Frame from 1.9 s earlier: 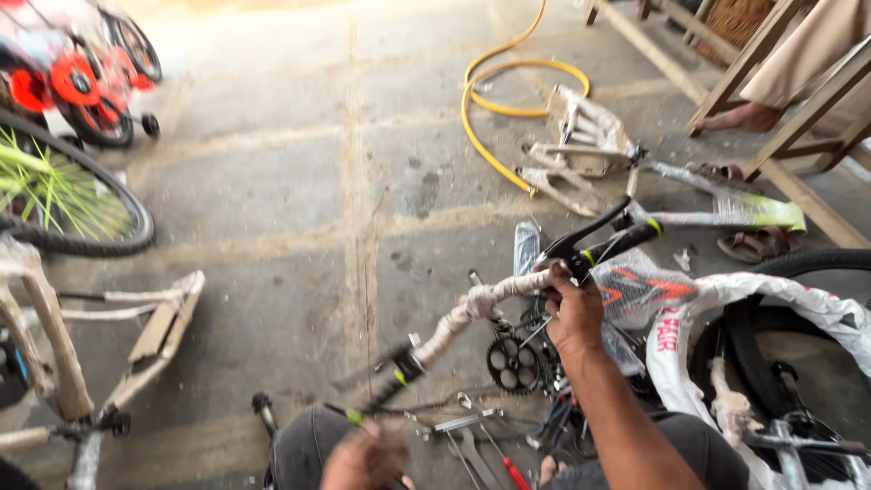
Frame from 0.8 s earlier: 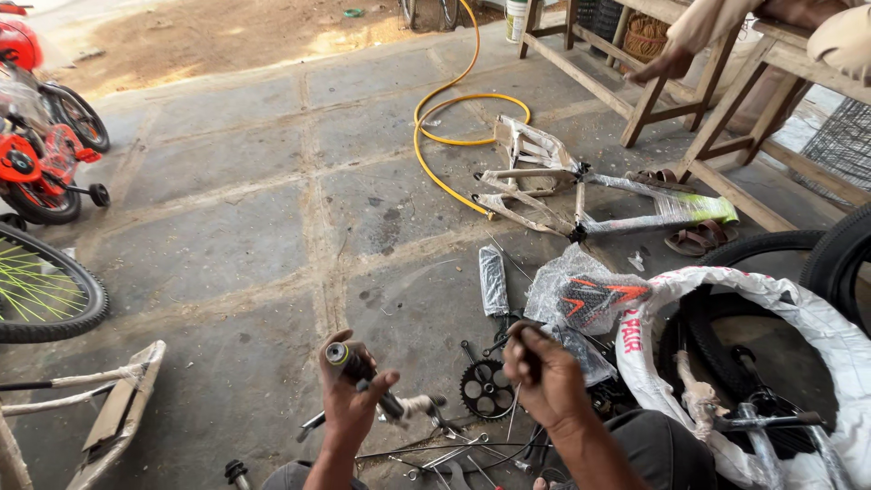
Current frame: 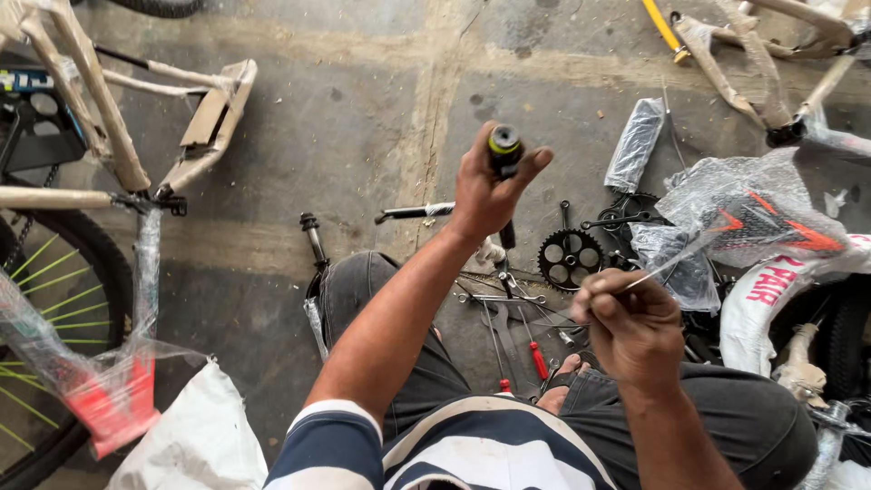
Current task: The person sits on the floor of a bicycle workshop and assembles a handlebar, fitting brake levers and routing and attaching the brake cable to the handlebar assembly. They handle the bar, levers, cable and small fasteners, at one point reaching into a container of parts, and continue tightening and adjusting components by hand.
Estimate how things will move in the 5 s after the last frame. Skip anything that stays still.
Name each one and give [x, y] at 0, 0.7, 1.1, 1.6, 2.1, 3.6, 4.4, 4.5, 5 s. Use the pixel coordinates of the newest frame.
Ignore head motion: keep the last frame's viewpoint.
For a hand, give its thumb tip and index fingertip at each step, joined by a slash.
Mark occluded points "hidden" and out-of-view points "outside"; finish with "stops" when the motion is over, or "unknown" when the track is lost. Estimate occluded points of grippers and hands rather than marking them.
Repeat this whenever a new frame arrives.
wrapped handlebar with black grips and brake levers: [493, 245] [499, 235] [498, 233] [495, 233] [494, 234] [529, 222] [522, 231] stops
brake cable with black housing: [619, 290] [606, 300] [610, 295] [607, 289] [601, 272] [566, 226] [619, 161] [614, 174] [583, 236]
left hand: [546, 155]/[516, 157] [572, 147]/[534, 148] [572, 143]/[536, 142] [570, 140]/[536, 140] [569, 137]/[531, 138] [582, 143]/[591, 108] [599, 175]/[607, 138] [597, 177]/[610, 138] [585, 181]/[601, 154]
right hand: [601, 302]/[602, 289] [568, 265]/[582, 264] [565, 254]/[578, 253] [567, 254]/[579, 254] [558, 234]/[569, 231] [537, 212]/[541, 190] [615, 178]/[615, 153] [617, 174]/[610, 157] [593, 214]/[593, 210]

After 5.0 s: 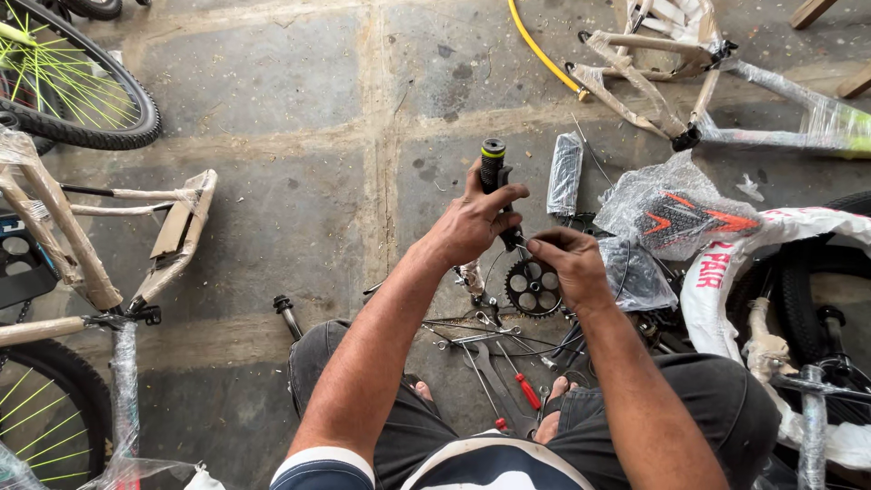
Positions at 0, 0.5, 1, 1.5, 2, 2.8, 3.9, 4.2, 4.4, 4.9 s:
wrapped handlebar with black grips and brake levers: [474, 276] [478, 279] [474, 282] [471, 278] [449, 287] [387, 330] [409, 306] stops
brake cable with black housing: [531, 265] [537, 255] [528, 253] [493, 299] [524, 312] [504, 269] [475, 335] [487, 310] [497, 283] [527, 288]
left hand: [517, 219]/[523, 194] [521, 224]/[524, 197] [496, 241]/[504, 202] [499, 240]/[509, 188] [446, 203]/[437, 186] [300, 382]/[287, 391] [459, 331]/[451, 297] [459, 323]/[458, 309] [481, 330]/[465, 297] [483, 313]/[470, 308]
right hand: [534, 245]/[534, 242] [537, 234]/[535, 240] [520, 247]/[523, 240] [490, 287]/[487, 283] [527, 295]/[516, 285] [613, 281]/[611, 271] [540, 365]/[535, 350] [531, 337]/[531, 334] [519, 296]/[511, 292] [535, 292]/[516, 286]

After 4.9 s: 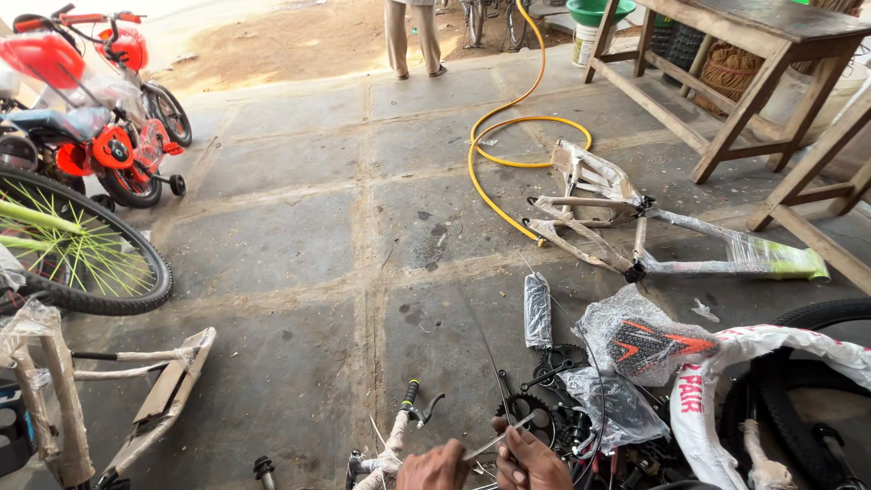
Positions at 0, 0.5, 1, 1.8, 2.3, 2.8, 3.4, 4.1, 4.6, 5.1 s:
wrapped handlebar with black grips and brake levers: [386, 463] [386, 463] [386, 463] [386, 463] [386, 463] [386, 463] [386, 463] [386, 469] outside outside
brake cable with black housing: [506, 430] [527, 404] [511, 407] [538, 379] [519, 384] [544, 368] [501, 369] [439, 429] [426, 433] [455, 454]
left hand: [467, 463]/[453, 459] [471, 450]/[471, 451] [446, 454]/[450, 419] [436, 470]/[450, 429] [441, 451]/[448, 435] [464, 429]/[463, 414] [443, 436]/[436, 432] outside outside outside
right hand: [514, 434]/[495, 429] [551, 395]/[538, 398] [518, 411]/[508, 409] [529, 382]/[529, 379] [499, 400]/[503, 392] [493, 392]/[496, 392] [468, 381]/[472, 373] [403, 477]/[405, 471] outside outside

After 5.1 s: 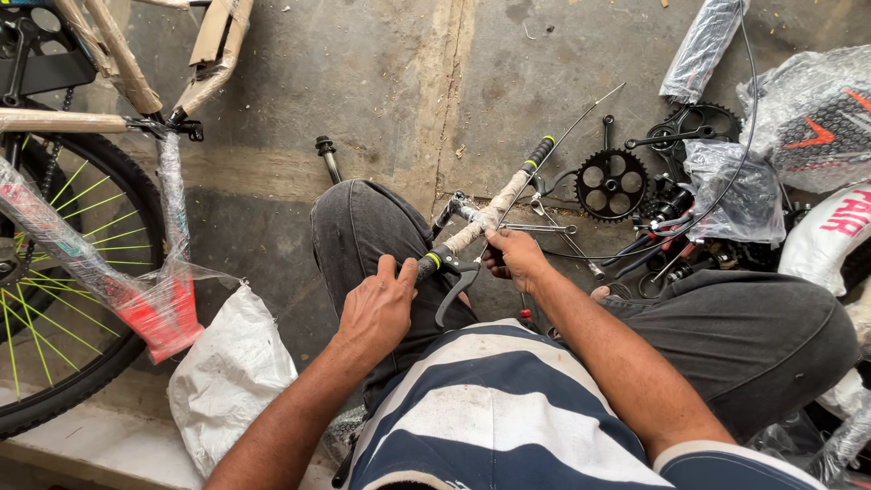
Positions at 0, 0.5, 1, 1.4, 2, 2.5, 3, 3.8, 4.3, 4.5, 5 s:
wrapped handlebar with black grips and brake levers: [486, 220] [536, 277] stops
brake cable with black housing: [528, 181] [541, 164] [600, 147] [600, 150] [512, 218] [500, 212] [495, 212] [491, 214] [495, 239] stops
left hand: [414, 293]/[408, 273] [499, 176]/[471, 138] [538, 165]/[554, 157] [495, 176]/[497, 173] [492, 227]/[515, 206] [480, 213]/[485, 192] [495, 197]/[494, 188] [495, 194]/[486, 188] [482, 217]/[494, 209] [480, 219]/[498, 213] [499, 214]/[503, 198]
right hand: [484, 227]/[485, 243] [474, 218]/[476, 238] [605, 135]/[600, 145] [563, 189]/[584, 138] [505, 223]/[508, 182] [500, 223]/[502, 194] [504, 219]/[503, 211] [513, 212]/[517, 205] [507, 203]/[499, 200] [504, 209]/[494, 213] [519, 192]/[501, 197]

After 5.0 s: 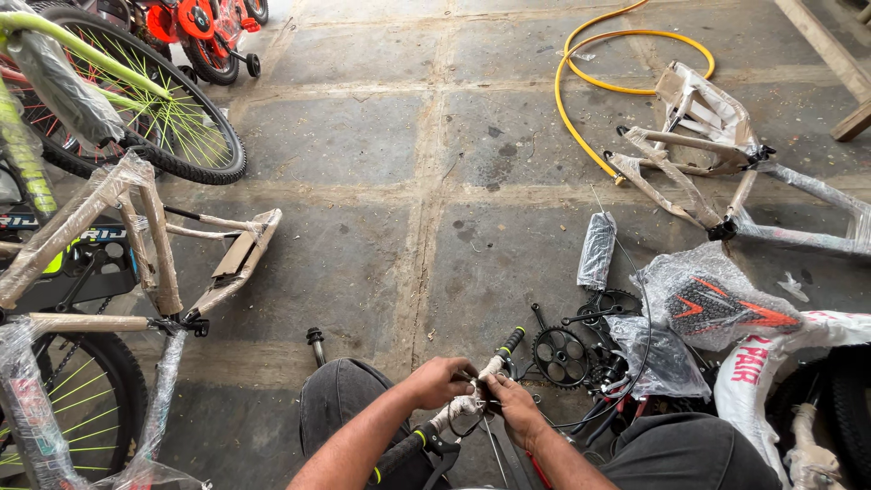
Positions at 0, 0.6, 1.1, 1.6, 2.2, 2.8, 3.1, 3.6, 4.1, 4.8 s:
wrapped handlebar with black grips and brake levers: [463, 404] [470, 390] [511, 306] [425, 400] [426, 376] [421, 379] stops
brake cable with black housing: [467, 415] [453, 387] [498, 356] [480, 369] [460, 383] stops
brake cable with black housing: hidden hidden hidden hidden hidden [558, 437] [529, 436] [553, 428] [467, 428] [515, 391]
left hand: [469, 391]/[471, 377] [450, 423]/[439, 405] [463, 348]/[444, 318] [376, 441]/[363, 420] [335, 434]/[321, 425] [334, 435]/[317, 420] [351, 429]/[339, 420] [489, 473]/[494, 451] [445, 424]/[451, 408] [480, 440]/[486, 448]
right hand: [483, 371]/[469, 376] [490, 364]/[491, 376] [511, 288]/[509, 276] [441, 396]/[428, 386] [542, 387]/[551, 383] [560, 463]/[557, 451] [549, 436]/[546, 435] [604, 413]/[600, 405] [482, 449]/[473, 433] [494, 434]/[482, 412]

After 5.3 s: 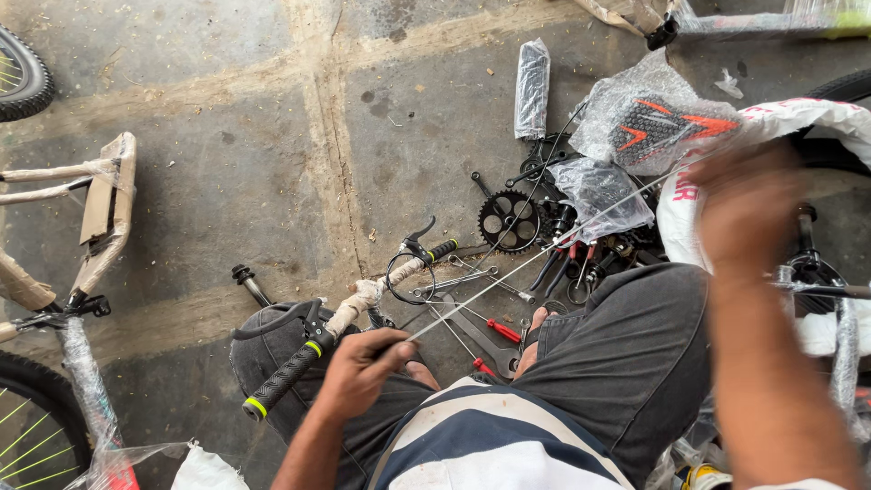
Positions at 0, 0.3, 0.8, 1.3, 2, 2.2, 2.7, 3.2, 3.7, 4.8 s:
brake cable with black housing: [497, 279] [479, 284] [480, 285] [476, 301] [499, 270] [487, 278] [474, 269] [519, 230] hidden [413, 281]
left hand: [412, 347]/[420, 346] [431, 330]/[433, 327] [435, 331]/[432, 324] [445, 331]/[440, 325] [448, 333]/[444, 325] [480, 334]/[468, 331] [447, 292]/[447, 278] [446, 275]/[447, 260] [442, 324]/[454, 310] outside/[390, 467]
right hand: [697, 184]/[694, 179] [608, 244]/[588, 252] [531, 261]/[514, 265] [465, 306]/[458, 310] [538, 250]/[532, 259] [474, 291]/[470, 300] [633, 356]/[624, 342] outside [563, 325]/[555, 322] [421, 270]/[411, 276]

